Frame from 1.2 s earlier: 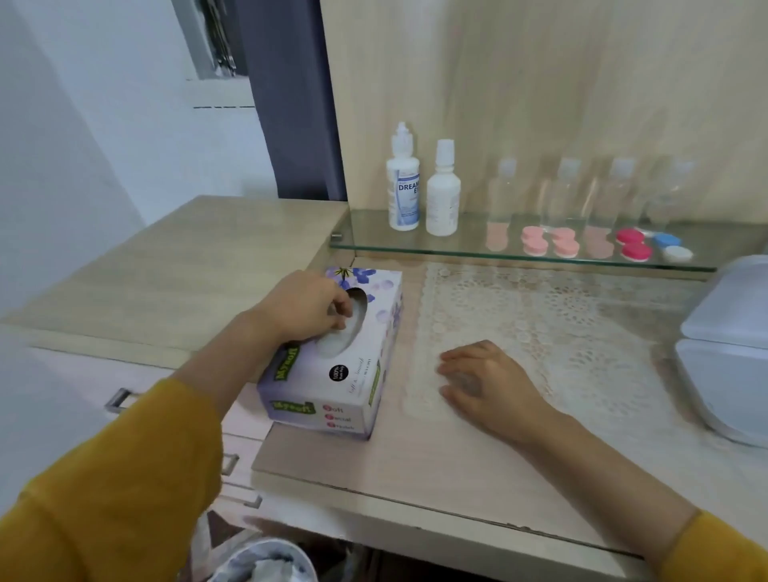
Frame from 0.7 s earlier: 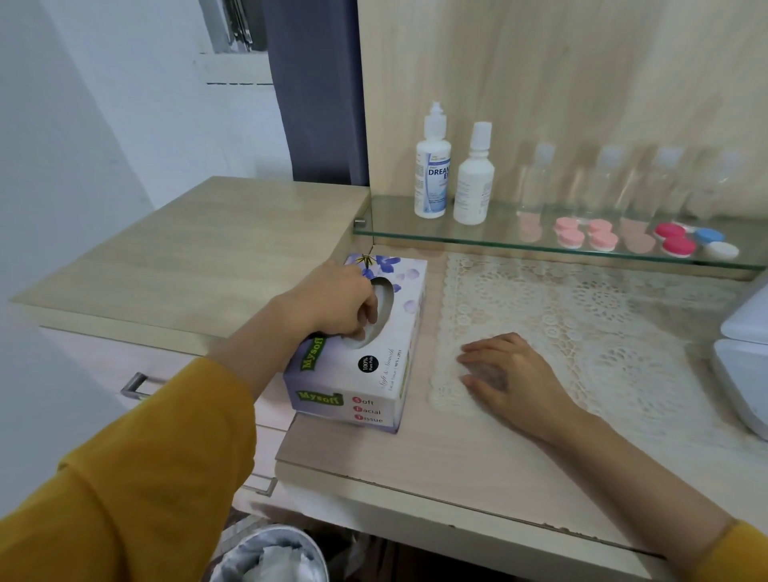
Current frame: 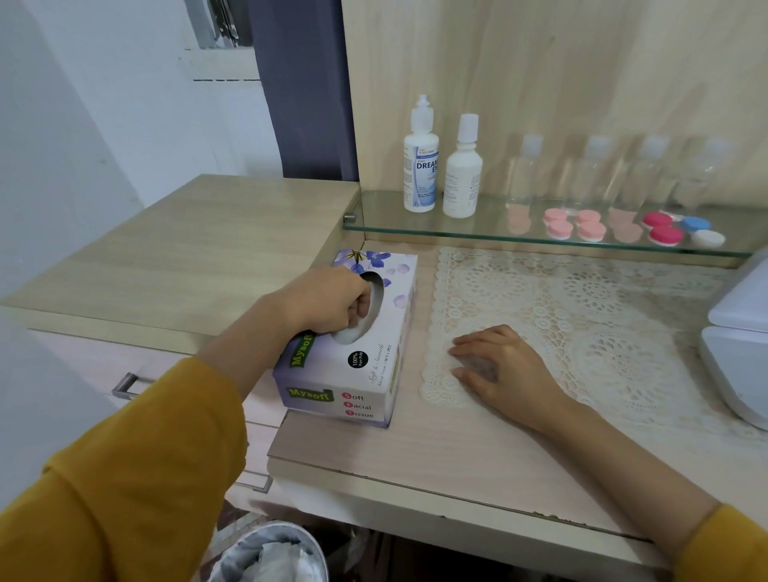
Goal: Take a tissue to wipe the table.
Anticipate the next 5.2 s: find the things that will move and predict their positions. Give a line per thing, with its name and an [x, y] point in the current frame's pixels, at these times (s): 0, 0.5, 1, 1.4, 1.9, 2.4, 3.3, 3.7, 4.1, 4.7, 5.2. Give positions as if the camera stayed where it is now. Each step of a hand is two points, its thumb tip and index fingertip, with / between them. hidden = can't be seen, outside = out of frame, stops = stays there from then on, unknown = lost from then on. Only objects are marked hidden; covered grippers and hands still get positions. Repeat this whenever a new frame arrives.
white tissue: hidden [363, 302] [356, 293] [472, 327] [548, 373] [560, 371] [587, 407] [602, 361] [606, 370] [597, 393] [576, 411]
left hand: [341, 306]/[361, 314] [343, 315]/[352, 331] [367, 259]/[366, 257] [472, 294]/[478, 289] [541, 372]/[536, 361] [545, 354]/[538, 358] [553, 394]/[546, 376] [568, 367]/[568, 361] [556, 354]/[573, 346] [576, 378]/[581, 353] [489, 377]/[497, 346]
right hand: [453, 369]/[448, 349] [452, 367]/[449, 348] [471, 352]/[461, 338] [538, 294]/[532, 288] [561, 367]/[579, 363] [568, 374]/[575, 359] [615, 437]/[587, 418] [613, 369]/[603, 363] [619, 369]/[626, 358] [599, 382]/[593, 355] [599, 424]/[562, 394]

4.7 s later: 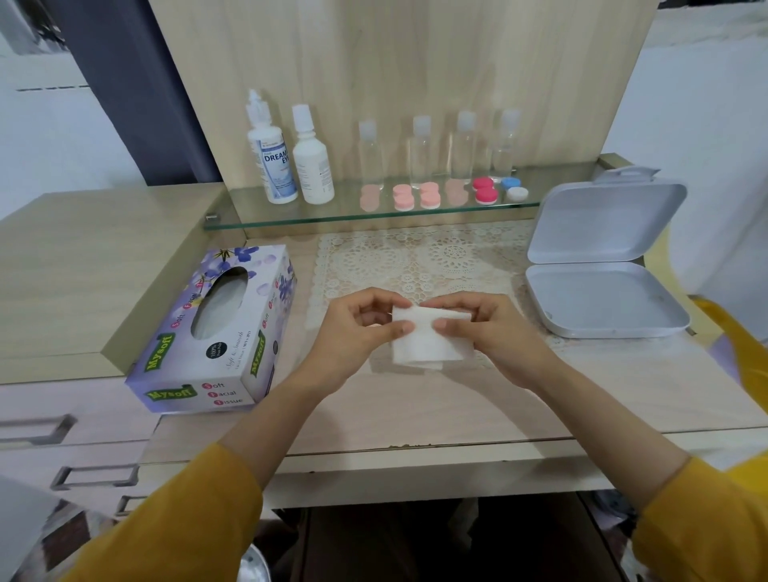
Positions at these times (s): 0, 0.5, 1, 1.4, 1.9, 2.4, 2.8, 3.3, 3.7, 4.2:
white tissue: [430, 335] [424, 354] [407, 367] [443, 351] [356, 370] [493, 346] [377, 326] [403, 400] [432, 334] [377, 390]
left hand: [413, 326]/[411, 304] [361, 343]/[368, 315] [362, 347]/[369, 317] [357, 342]/[347, 306] [342, 340]/[345, 309] [341, 340]/[347, 309] [343, 332]/[340, 307] [347, 336]/[337, 308] [349, 335]/[340, 311] [318, 401]/[314, 365]
right hand: [432, 325]/[423, 303] [433, 360]/[419, 344] [409, 375]/[400, 337] [452, 359]/[447, 318] [361, 380]/[350, 339] [494, 361]/[491, 320] [379, 329]/[374, 295] [418, 427]/[395, 363] [436, 342]/[428, 306] [386, 411]/[370, 397]

